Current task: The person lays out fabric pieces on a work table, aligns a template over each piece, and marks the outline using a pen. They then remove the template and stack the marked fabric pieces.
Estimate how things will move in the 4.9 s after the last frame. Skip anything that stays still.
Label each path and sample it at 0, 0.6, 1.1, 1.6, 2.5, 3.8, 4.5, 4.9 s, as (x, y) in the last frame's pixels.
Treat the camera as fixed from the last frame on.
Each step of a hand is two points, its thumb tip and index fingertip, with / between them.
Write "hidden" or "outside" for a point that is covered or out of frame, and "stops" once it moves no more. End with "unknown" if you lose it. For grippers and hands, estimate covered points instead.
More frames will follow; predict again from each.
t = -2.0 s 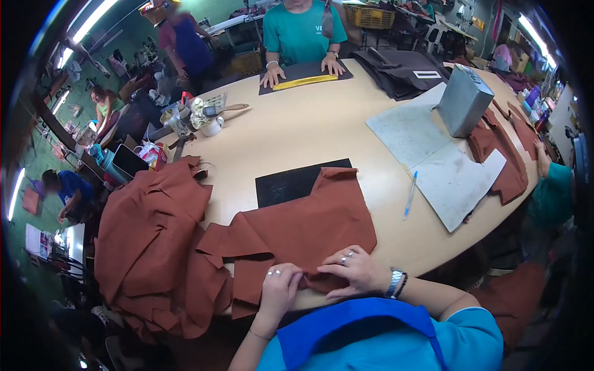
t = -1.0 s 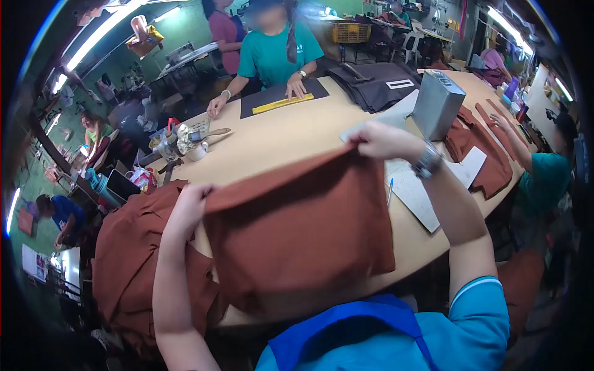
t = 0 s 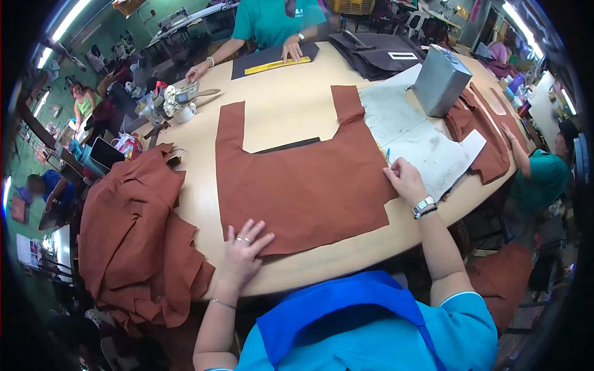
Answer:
rust-brown fabric piece with two straps: (302, 195) (307, 201) (308, 198) (331, 107) stops
pale grey bag-shaped template: (418, 139) (418, 139) (418, 139) (418, 139) (417, 138) (425, 65) (306, 195) (308, 209)
blue ballpoint pen: (388, 158) hidden hidden (435, 158) (469, 161) (506, 128) (431, 175) (396, 196)
left hand: (261, 253)/(271, 235) (271, 267)/(282, 249) (292, 261)/(304, 247) (293, 263)/(305, 250) outside (312, 245)/(309, 217) (222, 221)/(212, 209) (233, 231)/(222, 220)
right hand: (386, 170)/(394, 170) (387, 167)/(390, 162) (376, 174)/(381, 162) (419, 149)/(419, 142) (470, 159)/(462, 158) (474, 74)/(469, 65) (401, 159)/(403, 134) (380, 185)/(388, 167)

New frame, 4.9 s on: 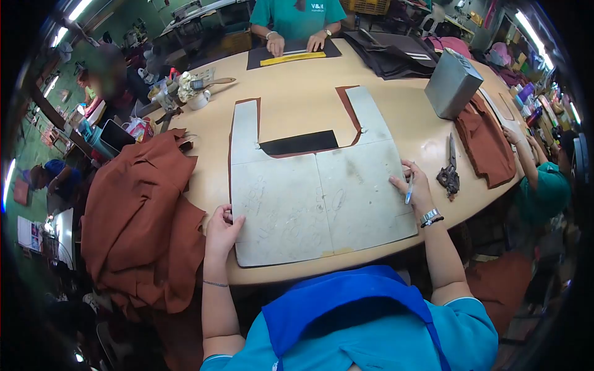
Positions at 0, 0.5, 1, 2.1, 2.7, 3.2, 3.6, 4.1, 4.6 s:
blue ballpoint pen: (409, 187) (405, 183) (408, 184) (417, 183) (371, 146) (335, 146) (338, 140) (276, 133) (277, 136)
left hand: (243, 217)/(232, 207) (241, 214)/(230, 202) (239, 213)/(230, 200) (242, 204)/(232, 189) (304, 169)/(304, 151) (304, 169)/(300, 154) (296, 180)/(288, 163) (295, 178)/(273, 158) (296, 179)/(273, 158)
right hand: (391, 180)/(399, 164) (387, 178)/(398, 161) (394, 177)/(400, 166) (402, 168)/(403, 166) (353, 146)/(350, 142) (320, 150)/(324, 150) (322, 145)/(323, 143) (263, 141)/(265, 140) (263, 143)/(264, 143)

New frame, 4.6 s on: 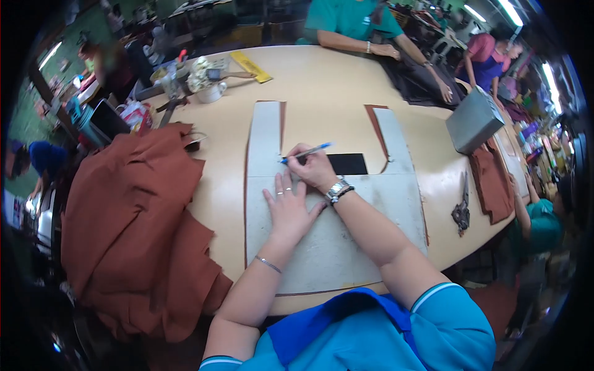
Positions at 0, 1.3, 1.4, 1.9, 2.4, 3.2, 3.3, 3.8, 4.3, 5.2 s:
pale grey bag-shaped template: (334, 232) (334, 232) (334, 232) (334, 232) (334, 232) (337, 227) (337, 228) (338, 229) (341, 230) (362, 214)
blue ballpoint pen: (306, 153) (412, 160) (417, 158) (308, 152) (315, 149) (310, 153) (309, 153) (310, 153) (372, 168) (463, 238)
left hand: (323, 205)/(298, 178) (320, 205)/(301, 180) (317, 203)/(297, 178) (307, 199)/(294, 178) (272, 181)/(251, 157) (253, 182)/(265, 192) (253, 181)/(265, 192) (251, 179)/(265, 190) (244, 174)/(263, 174) (279, 178)/(246, 155)
right hand: (290, 159)/(290, 158) (398, 160)/(398, 161) (402, 154)/(401, 153) (291, 157)/(292, 156) (297, 150)/(298, 151) (292, 157)/(293, 157) (291, 158)/(292, 158) (291, 159)/(293, 159) (358, 155)/(352, 156) (450, 220)/(452, 206)

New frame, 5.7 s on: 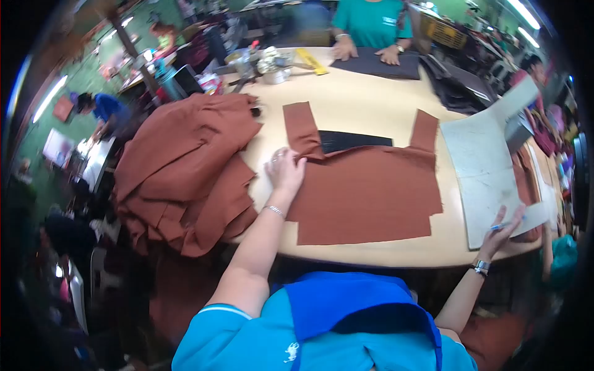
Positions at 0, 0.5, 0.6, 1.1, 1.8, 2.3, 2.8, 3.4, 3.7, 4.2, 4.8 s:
rust-brown fabric piece with two straps: (364, 190) (172, 209) (166, 224) (183, 288) stops
rust-brown fabric piece with two straps: (186, 148) (186, 148) (186, 148) (186, 148) (185, 151) (296, 183) (352, 208) (368, 201) (383, 62) (367, 144) (363, 199)
pale grey bag-shaped template: (483, 172) (471, 176) (471, 176) (471, 176) (471, 176) (471, 176) (471, 176) (471, 176) (471, 176) (471, 176) (482, 185)
blue ballpoint pen: (501, 226) (402, 190) (404, 188) (403, 189) (399, 191) (387, 193) (433, 208) (510, 179) (487, 62) (449, 195) (498, 235)
left hand: (305, 160)/(294, 150) (107, 204)/(117, 197) (92, 250)/(100, 241) (167, 304)/(152, 305) (195, 185)/(191, 173) (379, 199)/(368, 191) (330, 210)/(340, 200) (278, 132)/(275, 130) (302, 14)/(300, 13) (314, 165)/(316, 161) (309, 223)/(310, 209)
right hand: (504, 209)/(521, 206) (391, 184)/(393, 169) (392, 183)/(394, 169) (392, 184)/(393, 169) (388, 188)/(391, 172) (366, 196)/(371, 176) (418, 208)/(412, 200) (487, 171)/(486, 162) (476, 52)/(473, 44) (443, 193)/(441, 185) (488, 224)/(505, 223)

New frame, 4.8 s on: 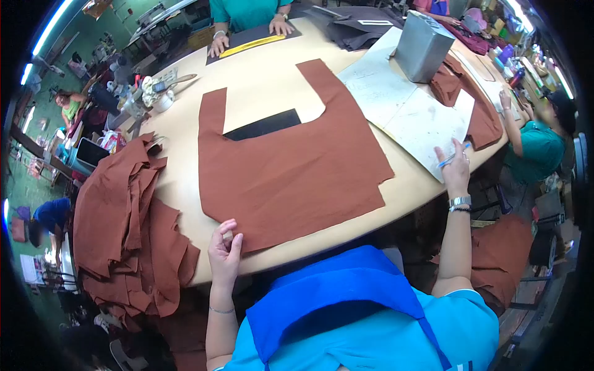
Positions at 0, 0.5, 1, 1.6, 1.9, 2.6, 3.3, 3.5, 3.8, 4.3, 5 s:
rust-brown fabric piece with two straps: (292, 181) (308, 78) stops
pale grey bag-shaped template: (413, 111) (410, 105) (445, 37) (332, 67) (299, 124) (293, 177) (293, 177) (291, 177) (294, 174) (293, 174) (296, 184)
blue ballpoint pen: (453, 156) (476, 127) (506, 81) (492, 80) (440, 110) (395, 167) (390, 165) (407, 164) (400, 167) (408, 159) (313, 117)
left hand: (241, 236)/(235, 224) (255, 249)/(242, 229) (228, 239)/(201, 222) (208, 208)/(207, 194) (221, 198)/(227, 179) (222, 213)/(204, 197) (223, 215)/(205, 201) (216, 214)/(205, 200) (215, 214)/(207, 199) (216, 205)/(203, 190) (270, 154)/(264, 136)
right hand: (436, 150)/(455, 140) (451, 127)/(450, 121) (481, 47)/(480, 35) (436, 36)/(410, 23) (399, 91)/(381, 71) (376, 172)/(383, 149) (374, 169)/(381, 152) (392, 156)/(391, 152) (381, 165)/(386, 153) (393, 145)/(392, 141) (295, 123)/(295, 122)

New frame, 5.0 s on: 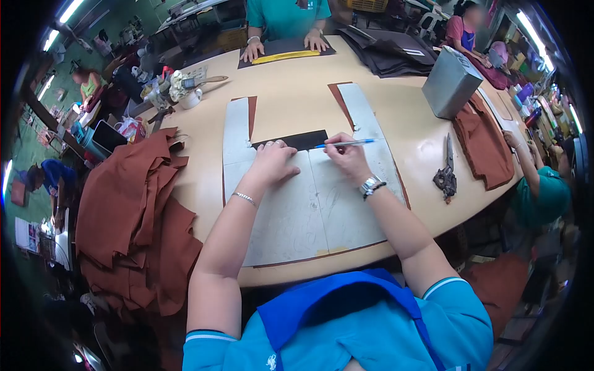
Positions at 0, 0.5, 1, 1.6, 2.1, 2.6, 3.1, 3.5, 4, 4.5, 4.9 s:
pale grey bag-shaped template: (316, 199) (316, 199) (316, 199) (316, 199) (316, 199) (316, 199) (316, 199) (313, 212) (312, 222) (311, 219) (321, 217)
blue ballpoint pen: (344, 143) (329, 147) (328, 136) (270, 135) (288, 129) (380, 126) (393, 123) (314, 120) (273, 136) (279, 131) (400, 185)
left hand: (297, 172)/(293, 153) (296, 171)/(290, 155) (288, 184)/(268, 162) (288, 182)/(267, 162) (287, 183)/(267, 161) (287, 183)/(268, 162) (287, 184)/(269, 163) (285, 187)/(264, 162) (285, 190)/(260, 167) (284, 191)/(259, 167) (247, 210)/(227, 190)
right hand: (327, 146)/(327, 145) (315, 149)/(318, 150) (313, 136)/(312, 135) (256, 143)/(259, 143) (274, 132)/(275, 133) (365, 128)/(366, 129) (377, 119)/(375, 119) (295, 123)/(296, 124) (258, 141)/(259, 141) (263, 133)/(261, 133) (386, 181)/(390, 169)

